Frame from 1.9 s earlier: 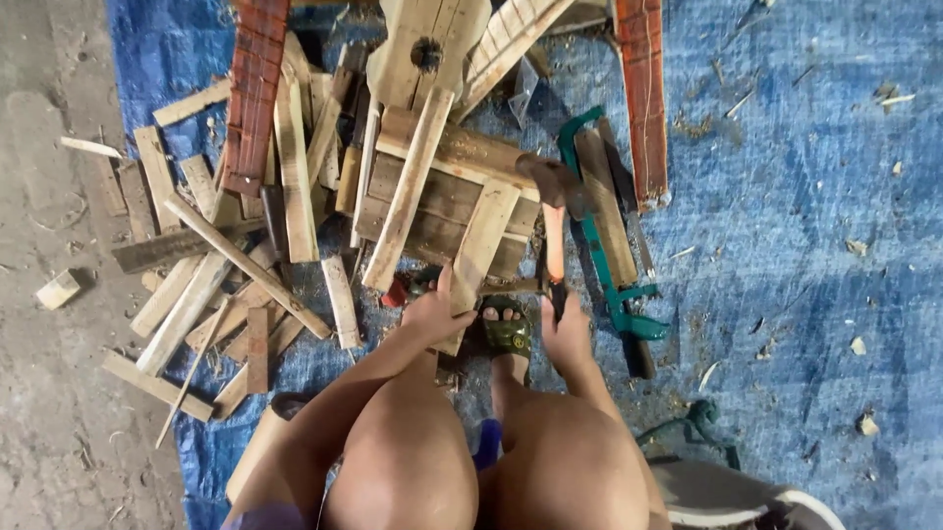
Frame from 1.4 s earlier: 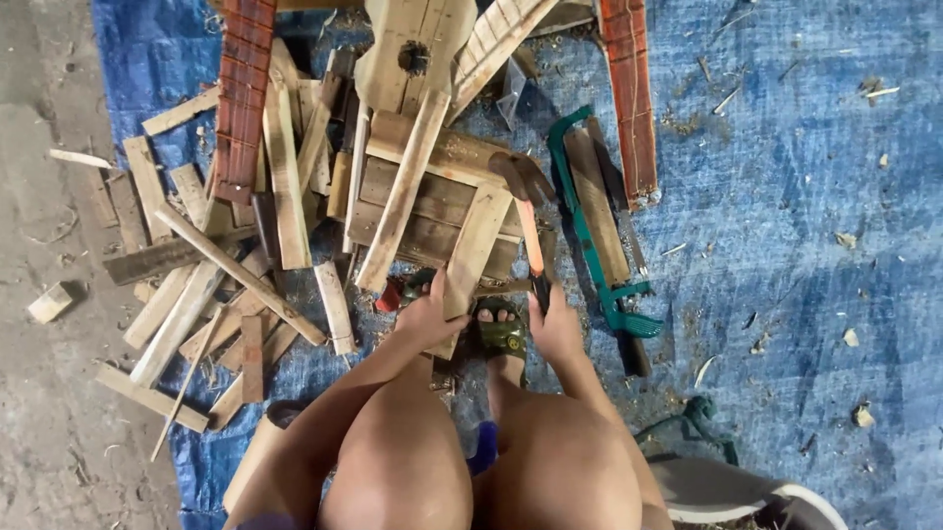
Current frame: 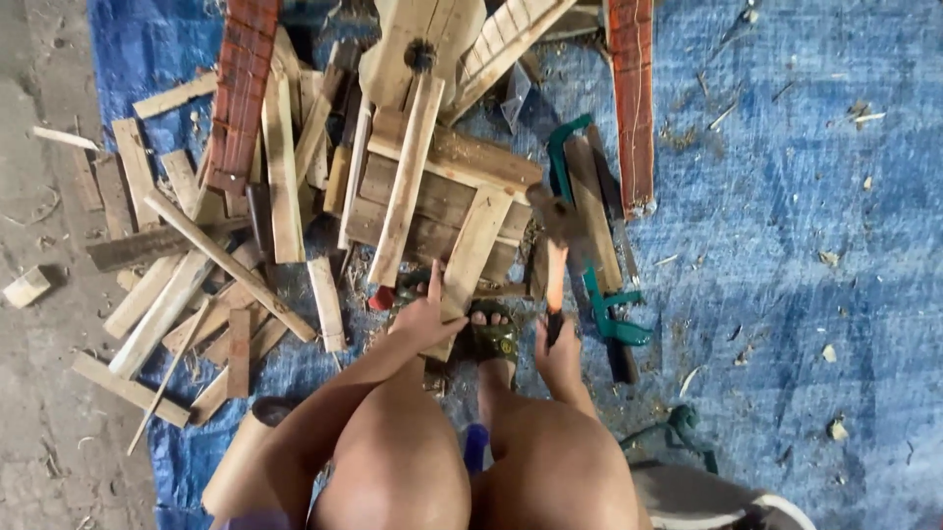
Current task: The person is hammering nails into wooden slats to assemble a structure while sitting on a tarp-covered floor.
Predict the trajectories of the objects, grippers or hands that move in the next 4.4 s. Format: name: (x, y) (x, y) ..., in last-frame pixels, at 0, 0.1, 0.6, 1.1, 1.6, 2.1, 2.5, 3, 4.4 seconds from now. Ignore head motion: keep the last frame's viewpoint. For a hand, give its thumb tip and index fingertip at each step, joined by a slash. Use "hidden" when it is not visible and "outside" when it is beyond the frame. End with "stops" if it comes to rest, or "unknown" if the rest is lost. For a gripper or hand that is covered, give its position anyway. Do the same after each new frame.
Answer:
claw hammer with orange and black handle: (557, 265) (533, 270) (530, 269) (520, 256) (523, 248) (524, 243) (537, 263) (540, 253) (522, 252)
left hand: (466, 313)/(434, 261) (466, 311)/(435, 261) (466, 309)/(440, 260) (477, 304)/(448, 262) (479, 304)/(448, 259) (475, 303)/(447, 256) (467, 298)/(447, 267) (461, 295)/(443, 305) (462, 299)/(443, 304)
right hand: (540, 316)/(554, 311) (533, 318)/(549, 311) (531, 327)/(540, 333) (531, 308)/(538, 312) (533, 303)/(540, 307) (538, 298)/(547, 310) (542, 325)/(551, 330) (538, 303)/(550, 297) (524, 302)/(538, 299)

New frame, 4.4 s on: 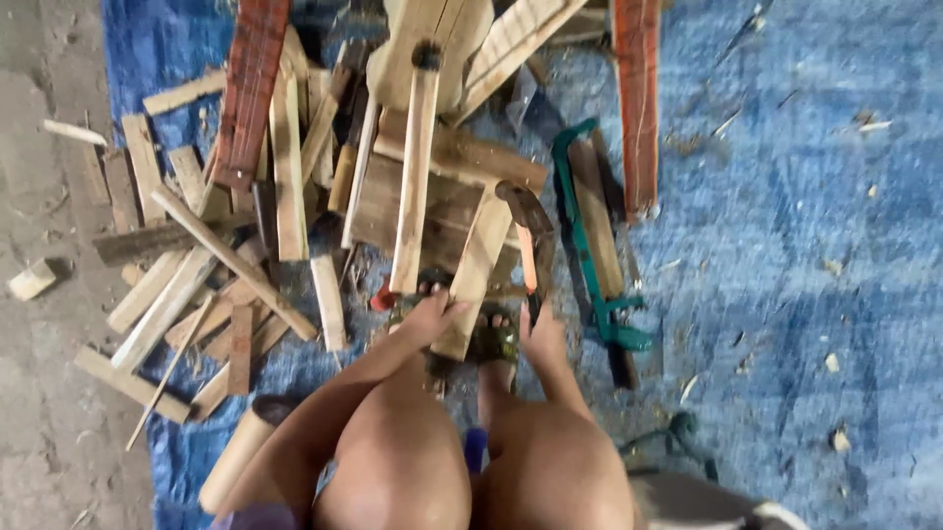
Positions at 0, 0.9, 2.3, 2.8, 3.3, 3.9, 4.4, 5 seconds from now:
claw hammer with orange and black handle: (528, 258) (545, 261) (526, 235) (524, 233) (524, 230) (540, 245) (529, 239) (525, 232)
left hand: (467, 303)/(448, 308) (466, 305)/(448, 310) (474, 309)/(456, 303) (433, 306)/(447, 303) (456, 299)/(448, 298) (470, 311)/(452, 287) (471, 288)/(454, 286) (464, 295)/(460, 299)
right hand: (529, 307)/(543, 304) (540, 319)/(547, 327) (546, 296)/(557, 308) (546, 285)/(560, 294) (540, 280)/(551, 302) (541, 301)/(541, 326) (535, 298)/(536, 325) (534, 291)/(544, 305)

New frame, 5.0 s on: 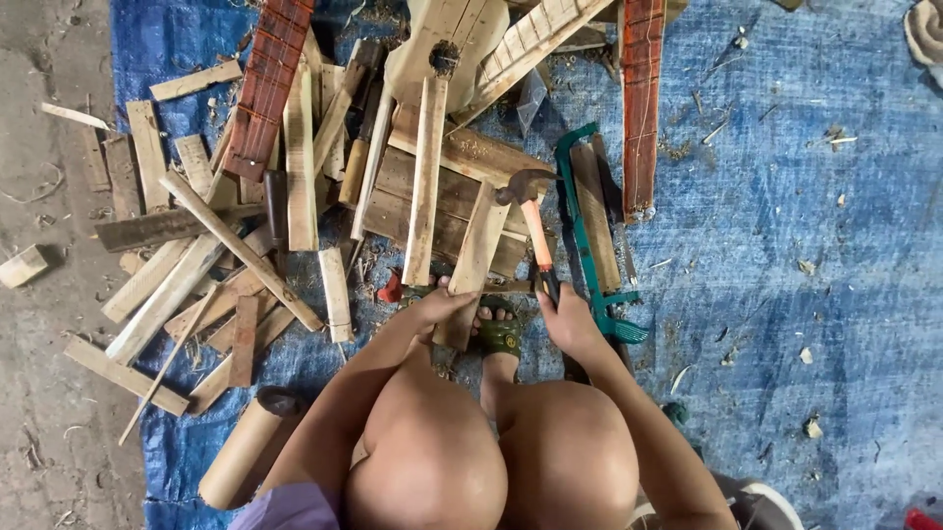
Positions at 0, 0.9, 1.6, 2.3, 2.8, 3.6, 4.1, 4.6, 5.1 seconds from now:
claw hammer with orange and black handle: (535, 233) (521, 223) (523, 243) (558, 246) (560, 243) (520, 241) (525, 249) (546, 261) (544, 243)
wide pale wooden slat: (473, 262) (482, 266) (446, 259) (441, 244) (444, 246) (448, 250) (456, 251) stops
left hand: (472, 296)/(465, 301) (483, 295)/(478, 308) (450, 312)/(410, 281) (412, 300)/(408, 239) (414, 304)/(413, 240) (433, 318)/(420, 257) (448, 318)/(425, 263) stops
right hand: (545, 290)/(553, 303) (538, 283)/(559, 268) (529, 296)/(538, 309) (540, 305)/(549, 310) (545, 297)/(554, 299) (520, 295)/(527, 303) (517, 295)/(531, 292) (527, 305)/(543, 300) (531, 301)/(539, 307)

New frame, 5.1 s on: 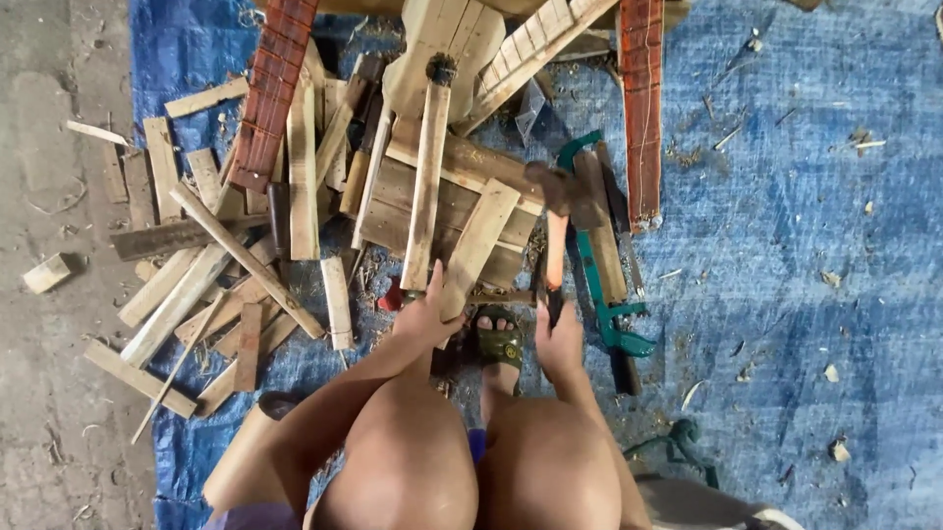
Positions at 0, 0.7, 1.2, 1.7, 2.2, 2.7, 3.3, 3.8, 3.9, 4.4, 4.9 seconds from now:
wide pale wooden slat: (470, 258) (429, 258) (393, 244) (405, 235) (453, 255) (507, 259) (512, 276) (519, 282) (521, 282) (516, 274) (493, 270)
long narrow wooden slat: (427, 187) (427, 187) (427, 187) (427, 187) (427, 187) (427, 187) (431, 187) (402, 235) (400, 232) (410, 206) (403, 207)
left hand: (462, 321)/(436, 267) (403, 292)/(416, 310) (352, 287)/(399, 284) (363, 267)/(425, 268) (461, 307)/(439, 292) (469, 333)/(468, 296) (417, 297)/(397, 241) (327, 299)/(339, 254) (317, 290)/(329, 246) (307, 236)/(329, 195) (307, 230)/(330, 191)
right hand: (544, 304)/(552, 311) (547, 312)/(546, 324) (546, 313)/(539, 333) (530, 299)/(533, 316) (566, 298)/(579, 294) (477, 261)/(541, 239) (490, 279)/(495, 262) (516, 268)/(505, 264) (525, 263)/(506, 263) (496, 256)/(524, 251) (468, 259)/(509, 231)

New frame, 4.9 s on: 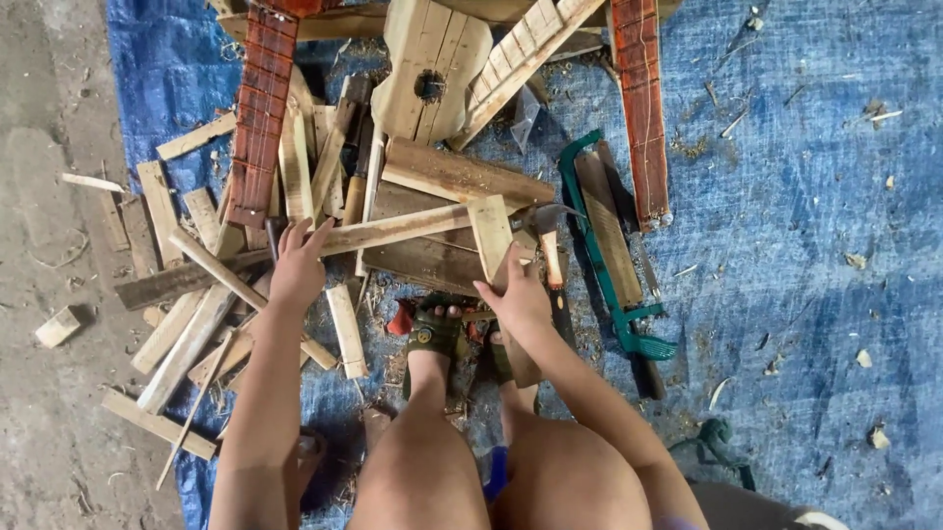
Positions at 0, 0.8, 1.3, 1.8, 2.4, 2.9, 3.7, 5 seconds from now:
claw hammer with orange and black handle: (553, 264) (553, 264) (553, 264) (553, 264) (559, 259) (567, 260) (552, 270) (518, 253)
wide pale wooden slat: (504, 289) (506, 291) (507, 290) (503, 292) (503, 293) (500, 292) (496, 287) (493, 271)
long narrow wooden slat: (405, 228) (411, 235) (383, 253) stops
left hand: (310, 262)/(329, 220) (313, 261)/(327, 220) (496, 346)/(493, 341) (509, 322)/(502, 324) (512, 324)/(500, 318) (508, 322)/(495, 318) (498, 313)/(488, 308) (499, 300)/(490, 302)
right hand: (477, 280)/(518, 245) (474, 283)/(520, 246) (478, 278)/(522, 246) (501, 280)/(525, 249) (559, 310)/(567, 306) (572, 314)/(580, 312) (552, 305)/(566, 298) (544, 299)/(551, 296)

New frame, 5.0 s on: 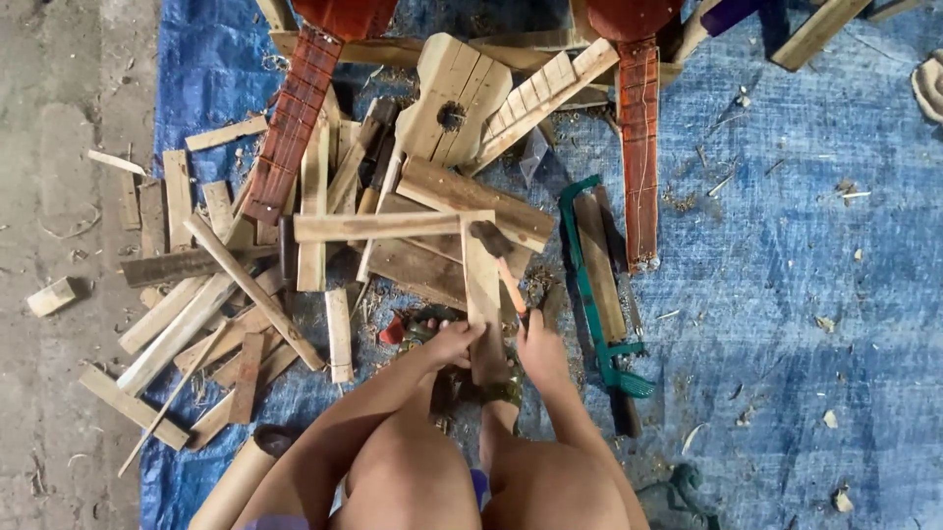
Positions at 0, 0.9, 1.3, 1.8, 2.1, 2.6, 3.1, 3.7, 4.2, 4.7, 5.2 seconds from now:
claw hammer with orange and black handle: (508, 280) (555, 271) (502, 289) (517, 287) (551, 279) (506, 282) (518, 277) (505, 281) (514, 282) (513, 278) (534, 274)
left hand: (486, 323)/(478, 328) (477, 326)/(467, 333) (475, 325)/(468, 334) (476, 322)/(466, 330) (473, 321)/(465, 329) (468, 323)/(459, 331) (473, 323)/(458, 328) (476, 326)/(460, 334) (471, 327)/(458, 335) (472, 327)/(458, 332) (463, 331)/(458, 333)
right hand: (529, 324)/(535, 323) (544, 319)/(552, 324) (520, 324)/(525, 321) (526, 324)/(536, 326) (543, 319)/(552, 322) (519, 328)/(529, 321) (526, 323)/(536, 317) (527, 321)/(534, 316) (530, 321)/(537, 318) (531, 317)/(541, 316) (539, 310)/(548, 304)

